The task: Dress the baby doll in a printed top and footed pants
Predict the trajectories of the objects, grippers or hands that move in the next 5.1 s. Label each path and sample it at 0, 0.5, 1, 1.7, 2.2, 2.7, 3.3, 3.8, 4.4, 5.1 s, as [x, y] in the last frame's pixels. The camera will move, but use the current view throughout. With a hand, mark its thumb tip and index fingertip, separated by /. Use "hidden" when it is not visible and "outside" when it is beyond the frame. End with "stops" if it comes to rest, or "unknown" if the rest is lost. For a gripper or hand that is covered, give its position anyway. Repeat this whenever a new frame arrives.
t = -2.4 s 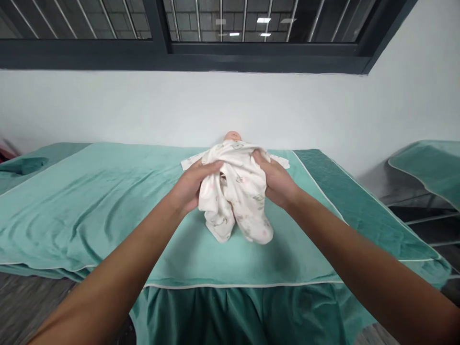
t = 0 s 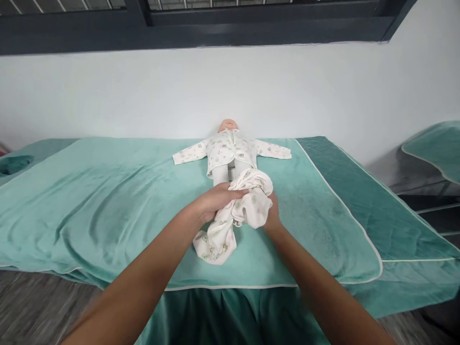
white printed baby pants: [234, 211] [232, 192] [228, 186] [228, 183] [230, 175] [226, 173] [229, 175] [233, 198] [227, 207] [225, 197]
left hand: [254, 195]/[252, 191] [237, 170]/[235, 167] [231, 167]/[227, 164] [229, 166]/[227, 163] [229, 165]/[231, 165] [221, 152]/[228, 155] [226, 169]/[228, 164] [228, 188]/[225, 181] [217, 202]/[216, 204] [207, 172]/[209, 182]
right hand: [245, 193]/[247, 179] [257, 173]/[254, 169] [250, 166]/[248, 160] [235, 156]/[234, 159] [228, 158]/[226, 157] [226, 173]/[221, 169] [225, 165]/[223, 167] [228, 185]/[234, 185] [230, 191]/[236, 193] [225, 188]/[233, 188]

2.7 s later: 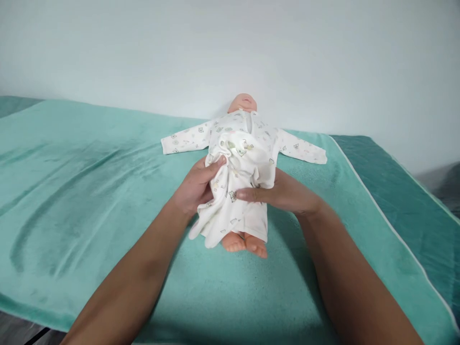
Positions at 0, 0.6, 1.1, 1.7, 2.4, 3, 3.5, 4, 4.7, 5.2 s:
white printed baby pants: [236, 187] [240, 192] [242, 232] [230, 237] [228, 223] [226, 206] [226, 205] [230, 204] [235, 206] [235, 206]
white printed baby top: [244, 127] [244, 127] [244, 127] [244, 127] [244, 127] [244, 127] [244, 127] [244, 127] [250, 137] [244, 131]
left hand: [231, 153]/[242, 156] [238, 187]/[240, 172] [239, 237]/[233, 208] [214, 239]/[212, 235] [203, 182]/[206, 195] [204, 159]/[200, 172] [204, 195]/[197, 212] [195, 167]/[197, 175] [229, 153]/[221, 156] [224, 143]/[216, 156]
right hand: [237, 196]/[228, 181] [237, 177]/[232, 177] [237, 208]/[246, 209] [237, 214]/[247, 217] [231, 209]/[243, 210] [234, 189]/[232, 193] [235, 180]/[232, 187] [231, 188]/[233, 186] [263, 167]/[267, 160] [263, 157]/[265, 163]

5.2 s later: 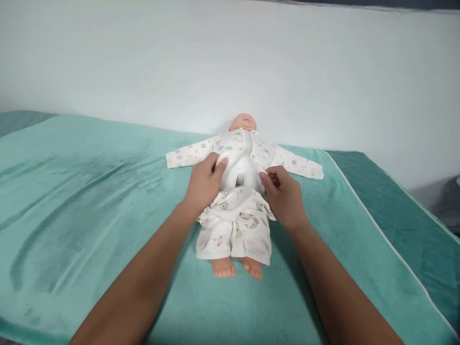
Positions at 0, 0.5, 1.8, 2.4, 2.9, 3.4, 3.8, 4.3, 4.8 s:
white printed baby pants: [236, 222] [236, 222] [236, 213] [236, 204] [236, 207] [236, 203] [238, 201] [239, 204] [239, 205]
white printed baby top: [244, 151] [243, 164] [242, 156] stops
left hand: [226, 160]/[218, 172] [172, 167]/[171, 170] [209, 182]/[205, 179] [211, 181]/[207, 174] [217, 179]/[217, 175] [219, 172]/[226, 176] [209, 161]/[221, 171] [212, 177]/[210, 174] [217, 161]/[210, 167]
right hand: [262, 174]/[264, 179] [321, 190]/[318, 180] [269, 181]/[271, 183] [263, 160]/[268, 164] [258, 183]/[264, 179] [255, 177]/[260, 174] [262, 171]/[260, 170] [264, 170]/[265, 171] [265, 167]/[259, 162]

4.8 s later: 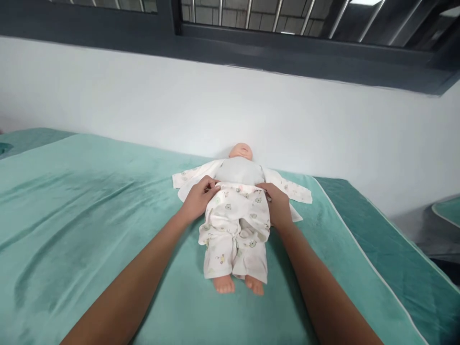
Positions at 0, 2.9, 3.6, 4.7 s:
left hand: [219, 186]/[213, 190] [220, 179]/[221, 184] [215, 181]/[220, 174] [228, 171]/[227, 173]
right hand: [260, 192]/[254, 187] [253, 187]/[254, 179] [259, 186]/[254, 188] [245, 186]/[248, 186]

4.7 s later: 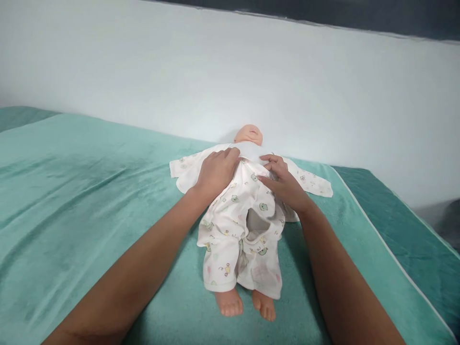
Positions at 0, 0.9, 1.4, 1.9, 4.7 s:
white printed baby pants: [241, 222] [243, 213] [242, 215] [242, 215] [246, 226]
left hand: [236, 158]/[235, 160] [228, 149]/[223, 153] [229, 150]/[226, 154] [225, 149]/[222, 151] [232, 166]/[235, 169]
right hand: [257, 176]/[260, 176] [258, 152]/[260, 160] [262, 162]/[262, 164] [263, 158]/[266, 159] [269, 165]/[260, 170]

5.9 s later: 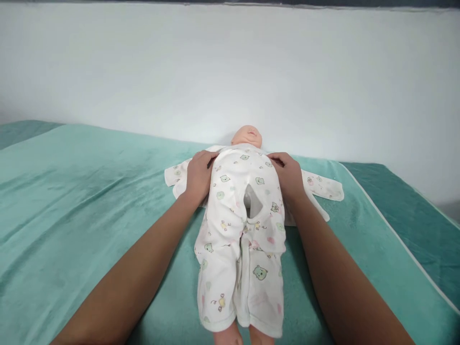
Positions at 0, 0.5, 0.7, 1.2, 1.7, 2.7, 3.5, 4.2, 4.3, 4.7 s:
white printed baby pants: [243, 228] [243, 229] [242, 228] [241, 221] [240, 215] [236, 241] [246, 257] [243, 248] stops
left hand: [216, 160]/[222, 160] [228, 154]/[224, 156] [226, 149]/[221, 151] [224, 160]/[232, 151] [210, 210]/[216, 199] [175, 335]/[182, 340] [179, 293]/[187, 288] [183, 284]/[192, 279] [184, 283]/[193, 280] [188, 253]/[199, 242]
right hand: [267, 160]/[266, 159] [258, 155]/[264, 160] [259, 150]/[265, 155] [262, 159]/[253, 153] [272, 214]/[270, 193] outside outside outside/[250, 340] outside/[242, 344] [294, 289]/[281, 285]

